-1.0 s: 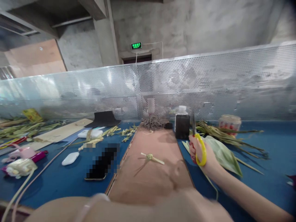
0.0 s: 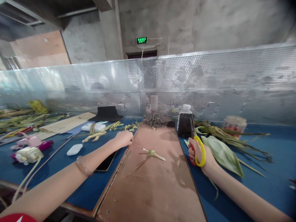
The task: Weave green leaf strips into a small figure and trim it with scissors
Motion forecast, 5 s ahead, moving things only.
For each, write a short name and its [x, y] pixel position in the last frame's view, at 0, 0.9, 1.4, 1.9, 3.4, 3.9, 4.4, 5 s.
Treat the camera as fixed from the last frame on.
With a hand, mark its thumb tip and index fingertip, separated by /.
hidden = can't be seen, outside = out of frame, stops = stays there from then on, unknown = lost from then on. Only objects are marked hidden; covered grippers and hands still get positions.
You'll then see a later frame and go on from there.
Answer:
scissors with yellow and red handles: [195, 144] [196, 145] [197, 146] [197, 145] [200, 146] [192, 146] [183, 147] [178, 146]
thin pale leaf strip: hidden hidden hidden hidden hidden hidden [158, 135] [157, 154]
left hand: [133, 142]/[132, 139] [158, 156]/[162, 157] [160, 146]/[162, 147] [134, 140]/[132, 137] [162, 131]/[160, 133] [157, 128]/[156, 126] [157, 131]/[156, 132] [160, 151]/[161, 150]

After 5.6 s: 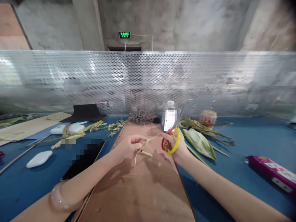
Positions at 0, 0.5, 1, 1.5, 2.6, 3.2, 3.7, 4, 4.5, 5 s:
scissors with yellow and red handles: [172, 136] [170, 138] [165, 145] hidden [160, 145] [155, 147] [158, 149] stops
small woven leaf figure: [142, 152] [142, 152] [142, 152] [142, 155] [128, 125] [135, 128] [135, 130] [134, 130] stops
thin pale leaf strip: [144, 146] [130, 140] [127, 140] [125, 140] hidden hidden hidden hidden hidden hidden
left hand: [142, 147]/[149, 142] [134, 135]/[139, 133] [132, 143]/[136, 141] [139, 161]/[145, 154] [129, 127]/[127, 127] [134, 131]/[131, 128] [135, 132]/[133, 130] [134, 132]/[133, 130] [134, 131]/[132, 130] [133, 130]/[130, 128]
right hand: [162, 133]/[168, 135] [162, 134]/[167, 136] [159, 139]/[162, 142] unknown

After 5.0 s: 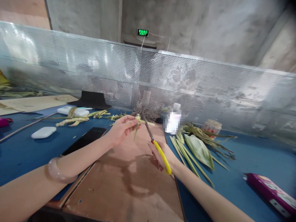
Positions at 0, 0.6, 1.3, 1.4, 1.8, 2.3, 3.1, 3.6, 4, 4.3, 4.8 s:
right hand: [147, 143]/[148, 149] [147, 144]/[153, 154] [147, 144]/[153, 155] [146, 145]/[153, 155] [145, 146]/[151, 155] [147, 145]/[150, 155] [147, 146]/[152, 156] [147, 146]/[153, 157] [148, 146]/[154, 157] [147, 147]/[152, 158] [148, 150]/[152, 157]

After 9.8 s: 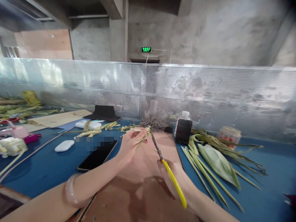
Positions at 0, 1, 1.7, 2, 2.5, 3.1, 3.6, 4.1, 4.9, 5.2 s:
scissors with yellow and red handles: [166, 166] [165, 166] [166, 165] [166, 165] [175, 157] [182, 157] [181, 157] [182, 159] stops
small woven leaf figure: [148, 131] [148, 131] [149, 132] [149, 132] [153, 137] [164, 150] stops
left hand: [146, 132]/[146, 132] [147, 132]/[147, 132] [149, 133]/[148, 133] [149, 133]/[148, 133] [152, 136]/[151, 134] [162, 152]/[165, 149] [162, 151]/[164, 148] [163, 153]/[165, 148] [163, 154]/[162, 146] [162, 152]/[161, 147]
right hand: [158, 160]/[163, 175] [158, 161]/[164, 175] [160, 160]/[164, 174] [160, 161]/[164, 175] [165, 153]/[167, 162] [168, 154]/[167, 153] [167, 152]/[166, 154] [167, 152]/[169, 160] [165, 153]/[166, 156] [167, 152]/[168, 157]

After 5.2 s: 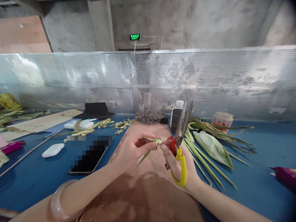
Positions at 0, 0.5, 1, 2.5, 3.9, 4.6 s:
scissors with yellow and red handles: [179, 150] [177, 146] [176, 146] [176, 146] [176, 146] [168, 149]
small woven leaf figure: [158, 143] [158, 146] [158, 147] [154, 140] [157, 144] [149, 134]
left hand: [156, 145]/[156, 140] [156, 149]/[156, 142] [157, 151]/[156, 143] [153, 142]/[152, 137] [157, 146]/[159, 144] [150, 136]/[151, 134]
right hand: [162, 145]/[163, 150] [160, 145]/[163, 148] [160, 146]/[161, 149] [162, 145]/[163, 148] [161, 144]/[169, 157] [156, 147]/[165, 161]

